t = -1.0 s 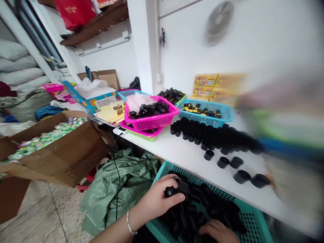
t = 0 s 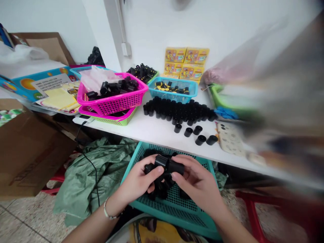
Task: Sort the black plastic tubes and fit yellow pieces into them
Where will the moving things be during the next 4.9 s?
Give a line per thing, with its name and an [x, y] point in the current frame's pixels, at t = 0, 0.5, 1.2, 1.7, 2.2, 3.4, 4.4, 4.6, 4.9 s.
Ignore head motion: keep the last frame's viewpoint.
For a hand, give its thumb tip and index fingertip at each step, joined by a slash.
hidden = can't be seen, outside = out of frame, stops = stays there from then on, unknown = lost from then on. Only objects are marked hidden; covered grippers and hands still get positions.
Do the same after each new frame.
first handful of black plastic tubes: [156, 166] [154, 165] [148, 169] [158, 171] [158, 172] [148, 170] [153, 174] [155, 174] [156, 179]
black plastic tube: [176, 167] [190, 162] [207, 142] stops
black plastic tube: hidden hidden hidden [182, 175] [178, 176] [187, 140] [185, 138] stops
black plastic tube: hidden hidden hidden hidden hidden hidden [171, 170] [173, 172] [170, 177]
left hand: [163, 166]/[163, 169] [159, 166]/[157, 159] [155, 167]/[152, 169] [161, 165]/[160, 166] [162, 170]/[162, 172] [146, 153]/[149, 157] [162, 178]/[162, 169] [164, 180]/[163, 168] [163, 185]/[166, 171]
right hand: [175, 173]/[173, 160] [190, 164]/[194, 158] [176, 185]/[169, 178] [186, 185]/[176, 179] [184, 185]/[176, 179] [187, 145]/[187, 135] [173, 175]/[173, 167] [178, 179]/[176, 170] [173, 183]/[172, 175]

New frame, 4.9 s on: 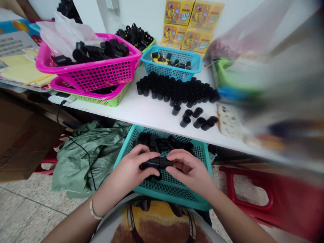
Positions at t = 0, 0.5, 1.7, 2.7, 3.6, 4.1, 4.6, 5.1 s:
first handful of black plastic tubes: [150, 164] [140, 156] [139, 154] [145, 157] [147, 160] [153, 169] [134, 162] [144, 162]
black plastic tube: [166, 163] [186, 135] [202, 121] [200, 122] stops
black plastic tube: hidden hidden hidden hidden [174, 160] [166, 171] [214, 130] [213, 128]
left hand: [158, 170]/[161, 156] [152, 160]/[149, 149] [149, 159]/[145, 149] [150, 159]/[151, 153] [155, 164]/[152, 156] [161, 177]/[163, 165] [141, 162]/[134, 153] [155, 170]/[146, 157]
right hand: [169, 169]/[168, 160] [184, 143]/[183, 134] [195, 118]/[193, 119] [192, 144]/[190, 134] [175, 160]/[174, 150] [162, 178]/[164, 168] [213, 133]/[221, 124] [176, 167]/[172, 163]

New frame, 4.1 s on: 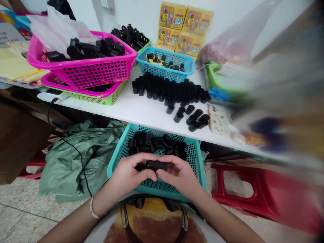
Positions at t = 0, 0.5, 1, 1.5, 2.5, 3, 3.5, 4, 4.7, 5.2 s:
first handful of black plastic tubes: [149, 165] [130, 158] [140, 158] [147, 165] hidden hidden hidden hidden hidden hidden
second handful of black plastic tubes: hidden hidden hidden hidden hidden hidden [104, 49] outside [161, 142] [167, 142]
black plastic tube: [161, 166] [205, 128] [204, 126] stops
black plastic tube: hidden hidden [170, 161] [166, 167] [170, 113] stops
black plastic tube: hidden hidden hidden hidden hidden hidden hidden [175, 144] [194, 153] [185, 154]
left hand: [156, 172]/[158, 160] [137, 158]/[130, 150] [150, 165]/[142, 153] [159, 175]/[156, 162] [101, 43]/[97, 21] [107, 67]/[106, 57] [109, 62]/[109, 55] outside [166, 132]/[162, 129] [174, 138]/[169, 133]
right hand: [157, 172]/[159, 163] [204, 130]/[211, 122] [171, 164]/[166, 160] [161, 177]/[160, 161] [168, 118]/[169, 108] [170, 165]/[167, 157] [159, 151]/[154, 148] [172, 148]/[168, 139] [187, 158]/[195, 149] [184, 163]/[189, 150]

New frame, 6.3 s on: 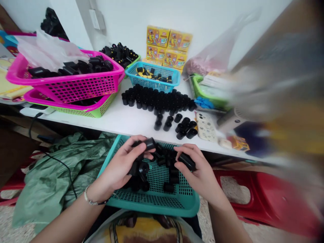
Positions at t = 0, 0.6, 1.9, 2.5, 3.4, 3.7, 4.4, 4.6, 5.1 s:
second handful of black plastic tubes: [142, 153] [126, 159] [137, 160] [137, 161] [141, 161] [142, 160] [143, 161] [144, 161] [149, 164]
black plastic tube: [187, 162] [162, 139] [166, 128] stops
black plastic tube: hidden hidden hidden [156, 165] [154, 180] [153, 178] [156, 179] [155, 181] [154, 182]
left hand: [146, 144]/[145, 140] [131, 145]/[132, 141] [143, 162]/[141, 153] [140, 151]/[138, 146] [145, 160]/[142, 153] [146, 159]/[143, 153] [147, 159]/[145, 153] [148, 159]/[145, 153] [154, 164]/[152, 157]
right hand: [177, 162]/[174, 149] [156, 143]/[156, 131] [164, 130]/[167, 126] [159, 166]/[161, 171] [157, 187]/[154, 174] [157, 185]/[154, 172] [159, 185]/[156, 174] [158, 187]/[156, 175] [155, 185]/[153, 179]

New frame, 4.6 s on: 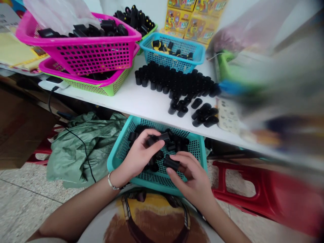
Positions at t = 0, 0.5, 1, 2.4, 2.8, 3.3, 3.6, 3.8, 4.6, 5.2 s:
second handful of black plastic tubes: [158, 143] [163, 146] [148, 145] [150, 146] [160, 155] [160, 165] [158, 165] [156, 159] [159, 159] [143, 148]
black plastic tube: [172, 163] [169, 164] [183, 157] [190, 117] stops
black plastic tube: hidden hidden hidden hidden [183, 163] [186, 170] [188, 165] [180, 165] [180, 159] [180, 117]
left hand: [163, 141]/[160, 136] [169, 147]/[167, 140] [152, 132]/[149, 130] [155, 142]/[148, 140] [165, 160]/[157, 152] [167, 164]/[165, 160] [165, 157]/[166, 156] [162, 148]/[164, 151] [165, 150]/[166, 152] [153, 144]/[155, 144]
right hand: [171, 169]/[170, 158] [167, 167]/[166, 161] [177, 156]/[177, 151] [180, 172]/[178, 168] [169, 168]/[170, 148] [172, 173]/[169, 151] [175, 170]/[185, 156] [175, 170]/[190, 159] [168, 165]/[187, 158] [174, 121]/[180, 117]

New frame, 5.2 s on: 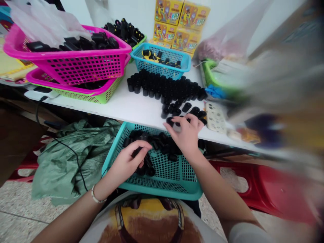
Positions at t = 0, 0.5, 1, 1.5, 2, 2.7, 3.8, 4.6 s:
second handful of black plastic tubes: [138, 154] [144, 161] [151, 175] [147, 187] [136, 165] [133, 151] [143, 157] [141, 169]
black plastic tube: hidden [173, 156] [178, 167] [170, 181] [158, 127] [157, 113] stops
black plastic tube: hidden hidden hidden hidden hidden hidden [154, 157] [164, 118]
left hand: [148, 149]/[150, 149] [151, 159]/[155, 162] [154, 184]/[156, 194] [157, 195]/[160, 205] [140, 151]/[142, 148] [138, 155]/[133, 146] [151, 164]/[152, 152] [149, 154]/[146, 156]
right hand: [166, 126]/[172, 122] [172, 158]/[172, 155] [182, 176]/[178, 158] [175, 187]/[170, 173] [161, 134]/[164, 133] [168, 155]/[164, 153] [153, 166]/[148, 149] [174, 153]/[169, 154]

